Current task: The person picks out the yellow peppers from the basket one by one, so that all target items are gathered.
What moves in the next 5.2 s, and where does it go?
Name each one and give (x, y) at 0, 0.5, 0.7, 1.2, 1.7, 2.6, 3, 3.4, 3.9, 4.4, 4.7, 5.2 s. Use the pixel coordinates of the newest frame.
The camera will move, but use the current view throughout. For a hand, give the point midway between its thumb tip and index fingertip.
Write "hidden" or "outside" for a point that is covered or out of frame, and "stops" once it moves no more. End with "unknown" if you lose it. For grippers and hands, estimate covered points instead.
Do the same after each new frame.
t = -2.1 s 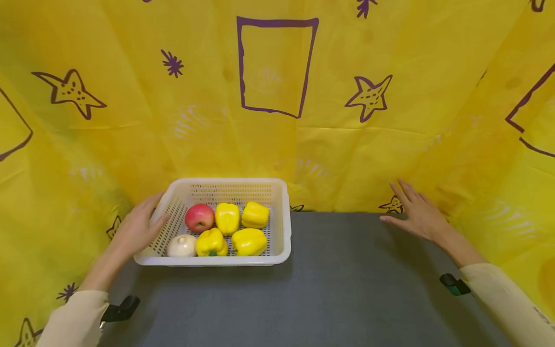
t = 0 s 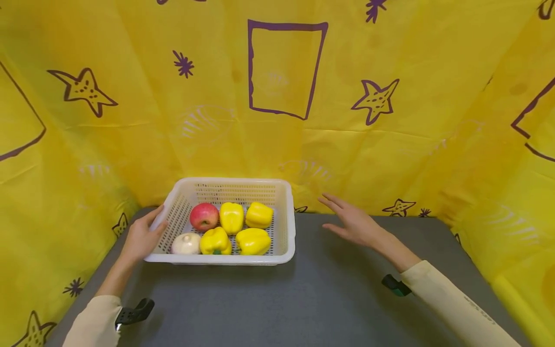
yellow bell pepper: (253, 241) (253, 241) (253, 241) (253, 241) (253, 241) (253, 241) (251, 243) (251, 242) (252, 237) (257, 226) (263, 216) (274, 207)
right hand: (318, 214) (302, 211) (294, 211) (264, 221) (257, 228) (239, 248) (236, 249) (236, 248) (241, 242) (248, 227) (258, 219) (270, 208)

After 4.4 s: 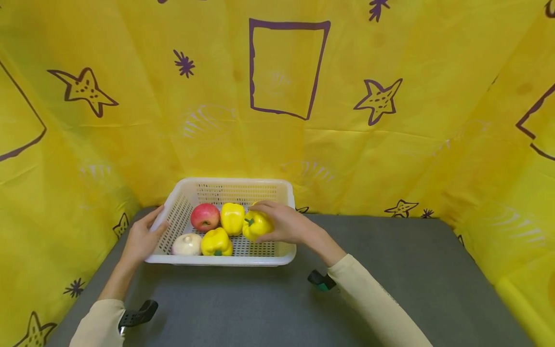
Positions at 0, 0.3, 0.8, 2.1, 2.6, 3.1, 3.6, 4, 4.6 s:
yellow bell pepper: (258, 227) (264, 217) (275, 208) (313, 197) (321, 205) (318, 212) (320, 216) stops
right hand: (249, 228) (259, 219) (271, 209) (315, 194) (321, 201) (317, 209) (319, 213) (321, 211) (324, 200)

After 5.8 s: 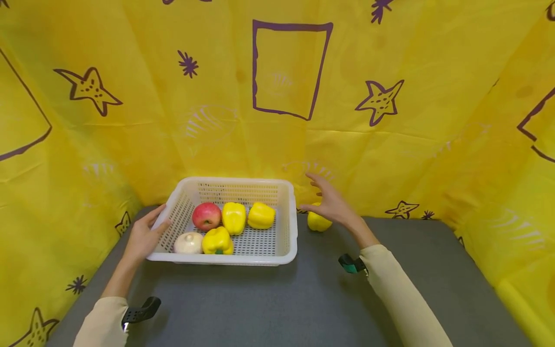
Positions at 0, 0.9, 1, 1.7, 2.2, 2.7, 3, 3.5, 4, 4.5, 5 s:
yellow bell pepper: (262, 216) (262, 216) (262, 216) (262, 216) (262, 216) (260, 216) (260, 217) (262, 216) (259, 214) (258, 208) (255, 199)
right hand: (300, 192) (274, 194) (271, 193) (253, 197) (246, 204) (247, 213) (251, 219) (255, 218) (251, 215) (248, 205) (247, 196)

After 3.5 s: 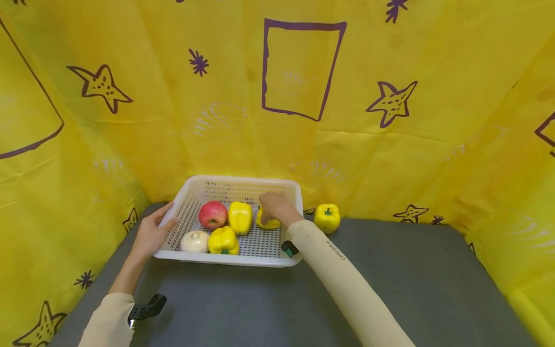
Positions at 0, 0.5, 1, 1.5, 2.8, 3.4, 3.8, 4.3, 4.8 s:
yellow bell pepper: (269, 216) (266, 214) (265, 208) (262, 199) (288, 195) (317, 190) (339, 194) (357, 203) (360, 215)
right hand: (261, 218) (257, 215) (255, 205) (254, 196) (285, 193) (316, 189) (337, 193) (356, 202) (359, 213)

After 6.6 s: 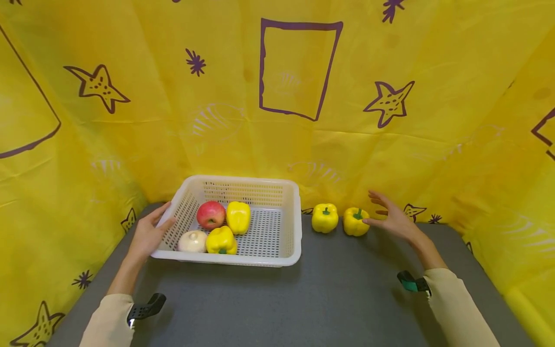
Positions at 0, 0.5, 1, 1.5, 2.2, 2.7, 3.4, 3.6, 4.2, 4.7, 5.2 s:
yellow bell pepper: (221, 242) (221, 242) (221, 242) (221, 242) (221, 242) (221, 242) (221, 242) (221, 242) (220, 243) (227, 245) (233, 243)
right hand: (365, 206) (355, 202) (333, 205) (315, 200) (270, 216) (250, 226) (224, 239) (221, 242) (207, 252) (219, 248) (226, 248)

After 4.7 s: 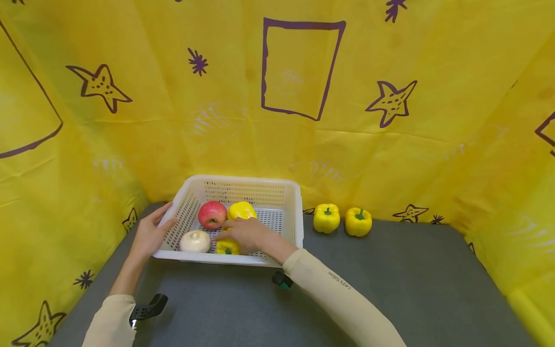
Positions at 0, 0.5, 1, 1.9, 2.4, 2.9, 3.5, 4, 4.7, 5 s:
yellow bell pepper: (228, 245) (234, 243) (240, 240) (257, 223) (271, 211) (288, 205) (308, 204) (328, 203) (364, 201) (381, 203)
right hand: (220, 248) (227, 248) (233, 245) (252, 225) (268, 214) (285, 207) (306, 206) (326, 206) (365, 201) (383, 202)

